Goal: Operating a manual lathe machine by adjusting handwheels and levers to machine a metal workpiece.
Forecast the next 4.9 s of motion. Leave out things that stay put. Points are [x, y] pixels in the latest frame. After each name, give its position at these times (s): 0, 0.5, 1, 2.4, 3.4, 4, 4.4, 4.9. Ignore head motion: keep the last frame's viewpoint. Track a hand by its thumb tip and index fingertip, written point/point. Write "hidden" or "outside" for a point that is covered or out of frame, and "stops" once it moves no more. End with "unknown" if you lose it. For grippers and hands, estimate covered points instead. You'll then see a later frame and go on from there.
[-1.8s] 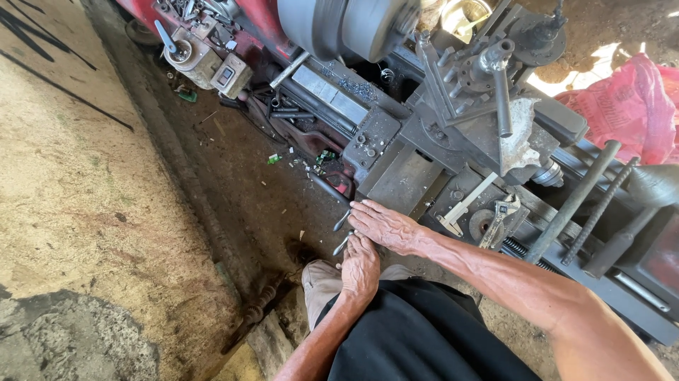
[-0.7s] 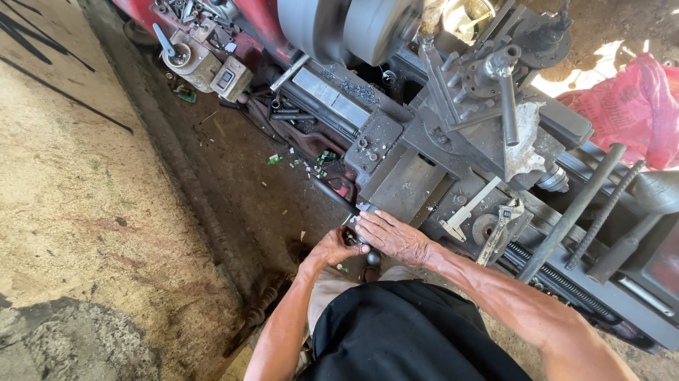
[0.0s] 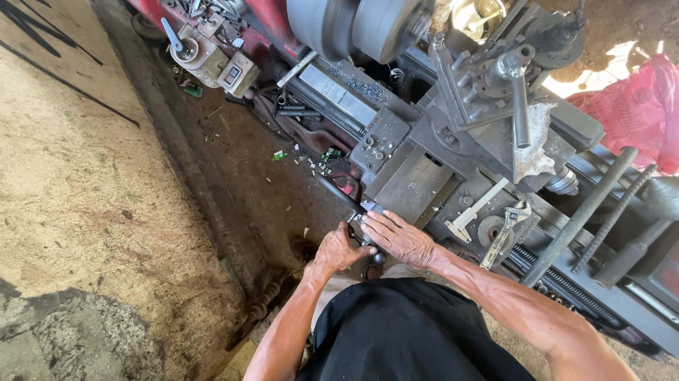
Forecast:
steel ball-crank handwheel with dial: [365, 242] [368, 237] [370, 241] [367, 244] [357, 229] [366, 239] [360, 234] [360, 235]
large dark spoked handwheel: [343, 196] [343, 196] [343, 196] [343, 196] [340, 195] [338, 190] [334, 185] [334, 185]
left hand: [376, 252]/[350, 238] [368, 263]/[362, 245] [368, 261]/[355, 270] [360, 275]/[360, 282] [322, 177]/[322, 181] [322, 169]/[322, 181] [305, 186]/[304, 205] [331, 238]/[334, 243]
right hand: [379, 241]/[363, 230] [392, 248]/[366, 230] [407, 264]/[411, 259] [379, 262]/[365, 265] [332, 227]/[321, 238] [361, 250]/[355, 252] [335, 228]/[323, 233] [344, 245]/[334, 250]

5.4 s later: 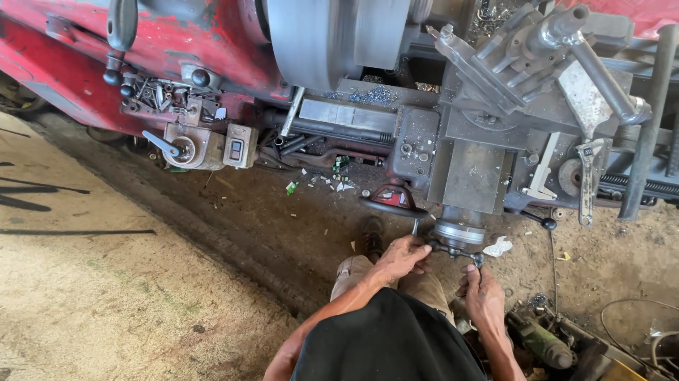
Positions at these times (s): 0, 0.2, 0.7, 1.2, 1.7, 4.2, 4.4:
steel ball-crank handwheel with dial: [455, 248] [455, 247] [457, 243] [458, 241] [457, 240] [481, 255] [485, 255]
left hand: [431, 248]/[429, 248] [435, 251]/[434, 247] [472, 267]/[459, 252] [483, 274]/[479, 260] [482, 253]/[469, 256] [503, 274]/[467, 268] [515, 273]/[450, 241]
right hand: [473, 265]/[462, 275] [470, 262]/[459, 271] [437, 264]/[438, 275] [433, 264]/[430, 276] [425, 262]/[420, 276] [611, 275]/[608, 276] [567, 263]/[558, 264]

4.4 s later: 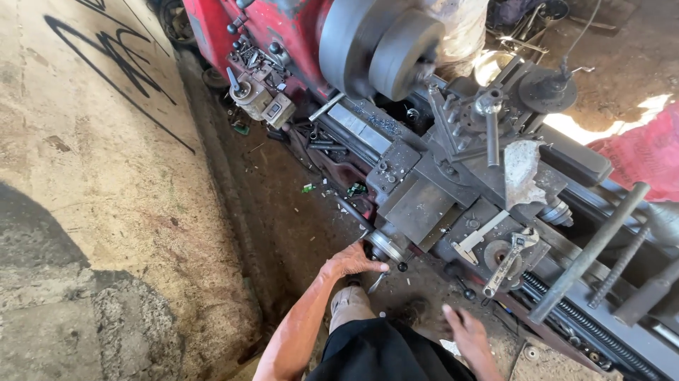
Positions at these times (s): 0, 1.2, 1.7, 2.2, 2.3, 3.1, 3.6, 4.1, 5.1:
steel ball-crank handwheel with dial: [382, 254] [373, 248] [367, 246] [367, 248] [366, 247] [373, 251] [374, 252] [369, 250] [372, 258]
left hand: [388, 268]/[369, 239] [362, 250]/[362, 242] [357, 254]/[359, 245] [350, 252]/[353, 251] [356, 249]/[344, 259] [369, 254]/[374, 261] [373, 257]/[363, 260] [379, 260]/[361, 258] [362, 248]/[379, 269]
right hand: [445, 306]/[446, 312] [362, 240]/[389, 267] [356, 231]/[356, 260] [361, 245]/[366, 246] [363, 246]/[366, 244] [378, 260]/[367, 253] [387, 270]/[393, 275] [380, 257]/[371, 240] [377, 247]/[365, 237]

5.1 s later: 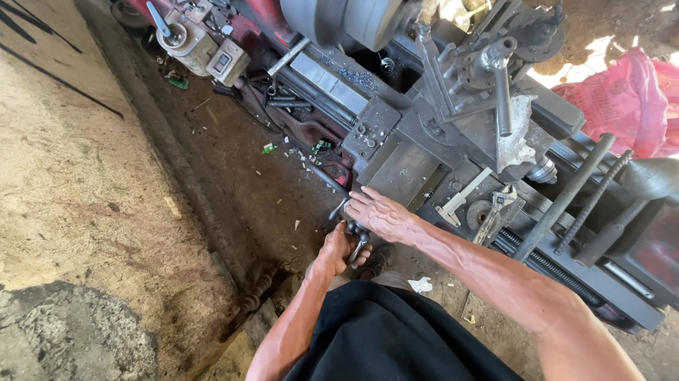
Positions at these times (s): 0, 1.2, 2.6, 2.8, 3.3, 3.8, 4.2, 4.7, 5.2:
left hand: [345, 222]/[364, 242] [356, 226]/[359, 227] [366, 233]/[352, 238] [361, 233]/[345, 234] [371, 234]/[339, 224] [373, 238]/[338, 222] [340, 215]/[359, 242] [353, 222]/[368, 236] [355, 225]/[370, 241]
right hand: [365, 224]/[350, 213] [364, 221]/[350, 207] [380, 223]/[360, 211] [382, 222]/[357, 208] [373, 222]/[356, 209] [365, 220]/[354, 208] [373, 222]/[362, 213] [385, 226]/[359, 210] [384, 224]/[357, 208]

